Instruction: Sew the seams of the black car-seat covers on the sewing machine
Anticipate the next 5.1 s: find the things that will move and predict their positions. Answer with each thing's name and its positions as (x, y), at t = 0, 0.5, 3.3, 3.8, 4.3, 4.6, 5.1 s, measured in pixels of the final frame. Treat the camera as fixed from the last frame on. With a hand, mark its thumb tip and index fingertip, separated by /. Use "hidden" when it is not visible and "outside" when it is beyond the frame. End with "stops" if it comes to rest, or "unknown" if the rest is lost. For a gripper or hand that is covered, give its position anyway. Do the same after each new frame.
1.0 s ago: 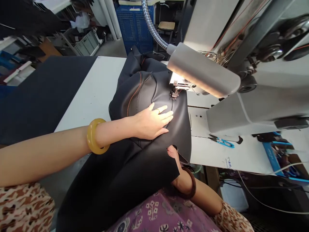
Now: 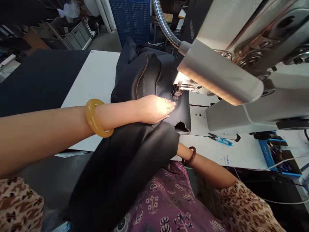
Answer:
black leather car-seat cover: (147, 129) (148, 128) (155, 117) (159, 123) (154, 110) (150, 107) (150, 106)

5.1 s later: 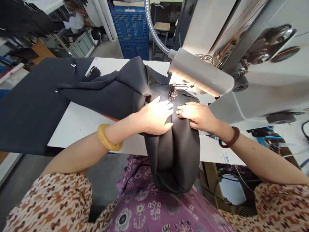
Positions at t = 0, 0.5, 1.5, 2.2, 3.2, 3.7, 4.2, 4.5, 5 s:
black leather car-seat cover: (150, 106) (148, 104) (148, 99) hidden (146, 116) (144, 113) (145, 112) (146, 111) (144, 108)
left hand: (171, 124)/(172, 115) (166, 119)/(170, 109) (161, 101)/(169, 103) unknown
right hand: (188, 117)/(178, 119) (190, 112)/(181, 116) (185, 109)/(180, 113) (206, 115)/(201, 114) (165, 138)/(173, 126) (189, 141)/(188, 143) (192, 142)/(192, 144) (192, 119)/(179, 113) (177, 129)/(171, 130)

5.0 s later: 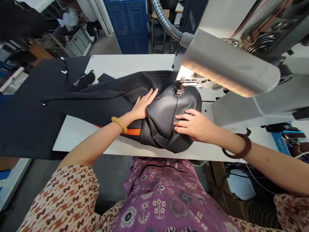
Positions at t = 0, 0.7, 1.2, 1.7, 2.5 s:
left hand: (159, 109)/(158, 89) (162, 121)/(173, 119) (154, 119)/(172, 117) (149, 110)/(170, 109) (156, 112)/(168, 113)
right hand: (184, 130)/(177, 130) (187, 123)/(184, 123) (193, 110)/(189, 115) (194, 103)/(187, 107) unknown

